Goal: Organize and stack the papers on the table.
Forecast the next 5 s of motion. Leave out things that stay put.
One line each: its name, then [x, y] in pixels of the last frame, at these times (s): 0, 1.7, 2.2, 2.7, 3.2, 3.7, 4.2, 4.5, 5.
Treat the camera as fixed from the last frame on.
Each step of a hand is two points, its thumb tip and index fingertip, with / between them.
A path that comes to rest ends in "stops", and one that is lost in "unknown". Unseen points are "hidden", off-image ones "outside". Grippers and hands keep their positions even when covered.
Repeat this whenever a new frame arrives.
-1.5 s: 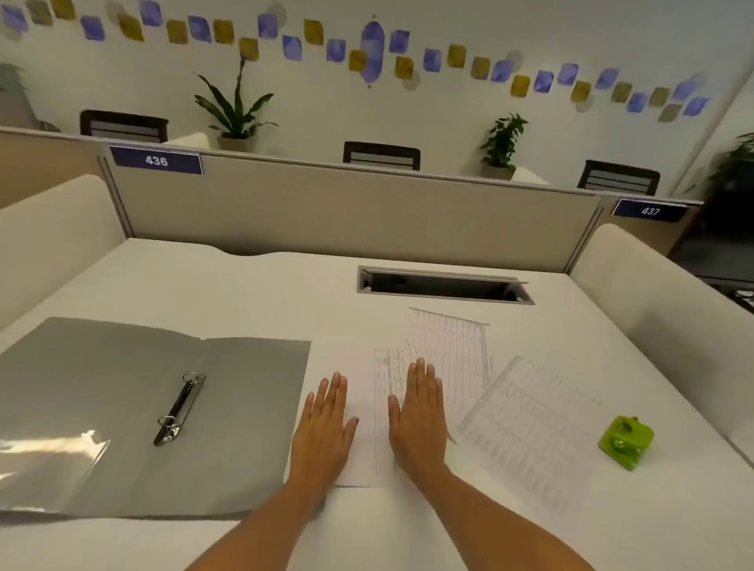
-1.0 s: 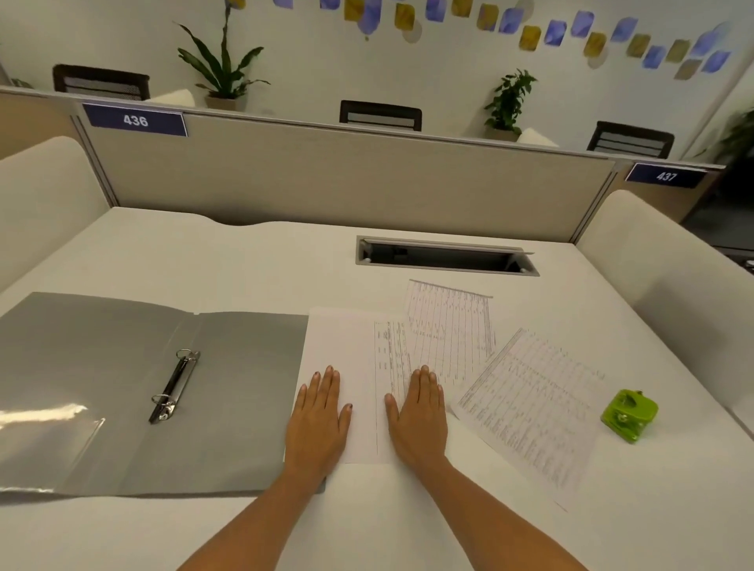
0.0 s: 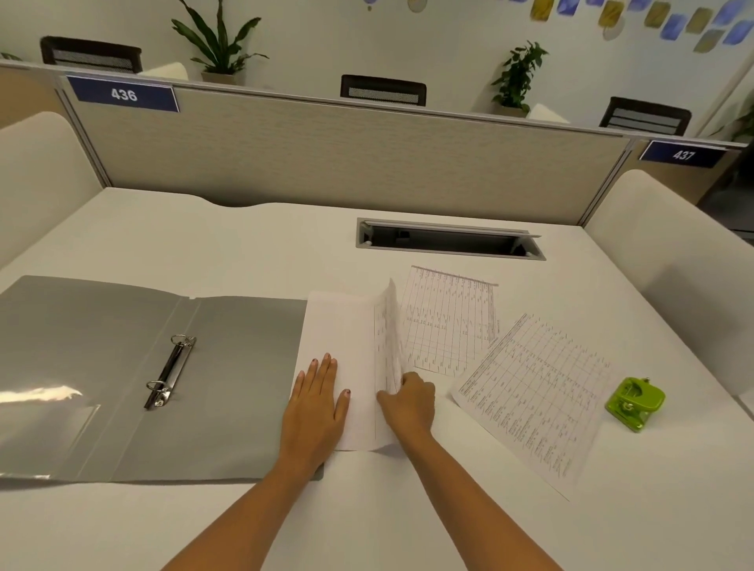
mostly blank white paper sheet: [356, 369] [380, 376] [377, 381] [377, 381] [353, 454] hidden hidden hidden hidden
paper sheet with printed table: [537, 391] [537, 391] [537, 382] [510, 332] [394, 347] [389, 376] [405, 352] [404, 342] [400, 324]
left hand: [346, 387]/[331, 360] [335, 376]/[330, 358] [331, 377]/[329, 363] [330, 377]/[329, 363] [327, 359]/[342, 381] [346, 379]/[345, 360] [354, 363]/[354, 344] [349, 346]/[348, 323] [344, 336]/[346, 327]
right hand: [380, 390]/[401, 380] [526, 423]/[587, 440] [542, 432]/[587, 442] [514, 375]/[516, 372] [430, 391]/[436, 375] [435, 396]/[450, 383] [456, 356]/[465, 349] [462, 349]/[464, 338] [467, 346]/[461, 342]

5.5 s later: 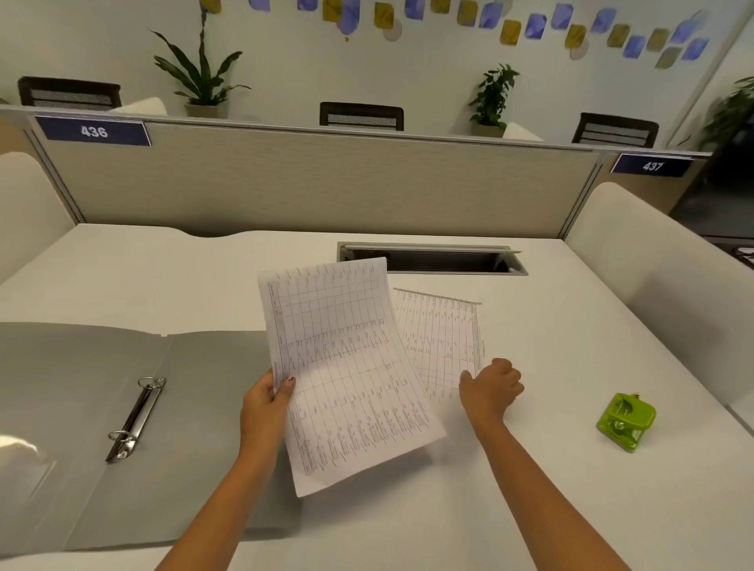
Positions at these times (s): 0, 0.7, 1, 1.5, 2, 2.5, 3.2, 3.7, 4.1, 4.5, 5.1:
paper sheet with printed table: [348, 371] [336, 373] [333, 374] [336, 381] [304, 433] hidden hidden hidden hidden hidden hidden
printed paper sheet with gray stripe: [438, 344] [434, 344] [437, 342] [428, 238] [364, 394] [363, 399] [357, 397] [366, 382] [385, 326] [398, 327] [399, 325]
left hand: [290, 378]/[292, 363] [285, 376]/[288, 366] [281, 377]/[285, 366] [285, 380]/[289, 372] [301, 387]/[307, 382] [308, 380]/[317, 380] [318, 389]/[310, 375] [327, 375]/[323, 356] [341, 335]/[332, 312] [339, 313]/[343, 304] [336, 320]/[336, 307]
right hand: [467, 374]/[495, 367] [446, 371]/[487, 368] [470, 373]/[484, 371] [452, 279]/[453, 279] [437, 390]/[436, 386] [429, 400]/[430, 396] [414, 407]/[422, 388] [413, 380]/[429, 374] [432, 340]/[435, 335] [455, 338]/[460, 336] [462, 344]/[462, 340]

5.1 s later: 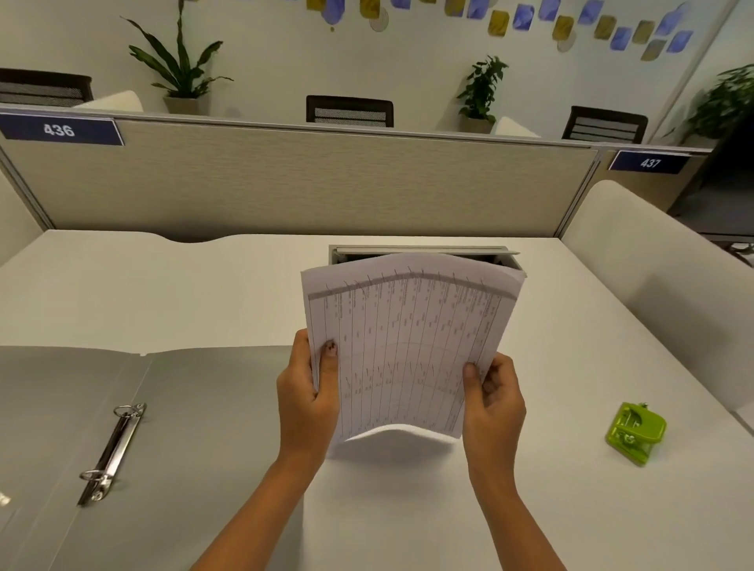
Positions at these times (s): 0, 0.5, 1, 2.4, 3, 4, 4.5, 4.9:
printed paper sheet with gray stripe: [403, 348] [407, 358] [407, 345] [418, 345] [411, 355] [377, 320] [389, 333] [397, 340]
left hand: [333, 347]/[334, 331] [336, 352]/[336, 331] [340, 329]/[351, 317] [318, 349]/[321, 340] [322, 378]/[321, 358] [318, 377]/[309, 358] [329, 359]/[332, 342] [332, 347]/[335, 329]
right hand: [470, 365]/[470, 361] [463, 388]/[484, 366] [457, 330]/[507, 284] [499, 373]/[502, 365] [476, 401]/[477, 392] [397, 364]/[405, 344] [439, 354]/[433, 344] [443, 362]/[456, 341]

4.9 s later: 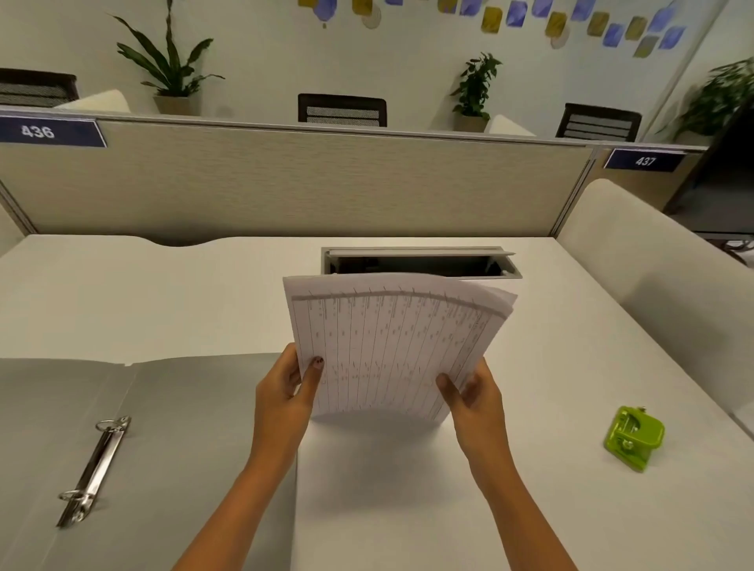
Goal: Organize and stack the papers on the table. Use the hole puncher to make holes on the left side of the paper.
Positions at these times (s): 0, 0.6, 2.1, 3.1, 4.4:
printed paper sheet with gray stripe: [389, 350] [395, 351] [400, 427] [415, 430] [415, 430]
green hole puncher: [634, 437] [634, 437] [634, 437] [651, 448] [504, 408]
left hand: [321, 358]/[324, 340] [324, 383]/[323, 361] [355, 427]/[339, 411] [382, 433]/[385, 418] [359, 404]/[326, 384]
right hand: [438, 371]/[450, 350] [440, 397]/[437, 385] [468, 443]/[478, 418] [589, 426]/[619, 408] [511, 393]/[525, 375]

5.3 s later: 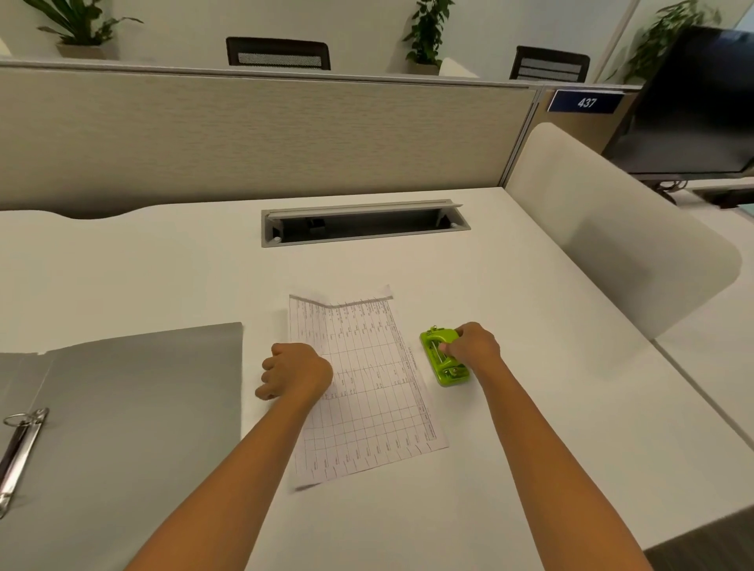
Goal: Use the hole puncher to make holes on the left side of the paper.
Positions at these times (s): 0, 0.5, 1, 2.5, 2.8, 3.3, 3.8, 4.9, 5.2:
printed paper sheet with gray stripe: [359, 383] [360, 385] [360, 382] [393, 393] [390, 391] stops
left hand: [316, 374]/[279, 363] [330, 381]/[291, 363] [321, 368]/[302, 357] [355, 381]/[333, 369] stops
right hand: [439, 347]/[454, 341] [441, 347]/[453, 342] [439, 343]/[455, 336] [437, 336]/[458, 342] [438, 341]/[459, 346] [450, 342]/[459, 341] [454, 347]/[459, 342] [451, 356]/[477, 345] [448, 353]/[474, 344]

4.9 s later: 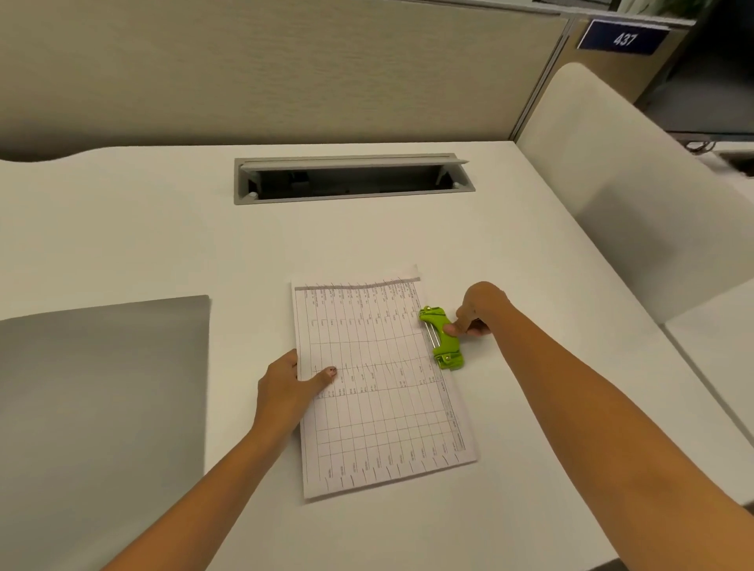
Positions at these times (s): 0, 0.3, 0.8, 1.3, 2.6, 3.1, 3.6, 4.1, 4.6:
printed paper sheet with gray stripe: [377, 381] [375, 381] [376, 381] [341, 391] [325, 333] [256, 363] [294, 345] [315, 385] [316, 393]
green hole puncher: [442, 337] [441, 338] [443, 337] [442, 339] hidden [435, 362] stops
left hand: [334, 365]/[319, 349] [333, 364]/[317, 351] [334, 367]/[314, 355] [294, 373]/[276, 359] [304, 295]/[298, 239] [189, 286]/[213, 286] [195, 325]/[210, 314] [246, 375]/[237, 368] [250, 383]/[225, 381]
right hand: [444, 337]/[474, 329] [441, 334]/[472, 327] [443, 329]/[458, 325] [447, 320]/[467, 316] [326, 314]/[346, 279] [376, 268]/[396, 227] [372, 354]/[374, 337] [383, 364]/[389, 346] [376, 377]/[392, 354]

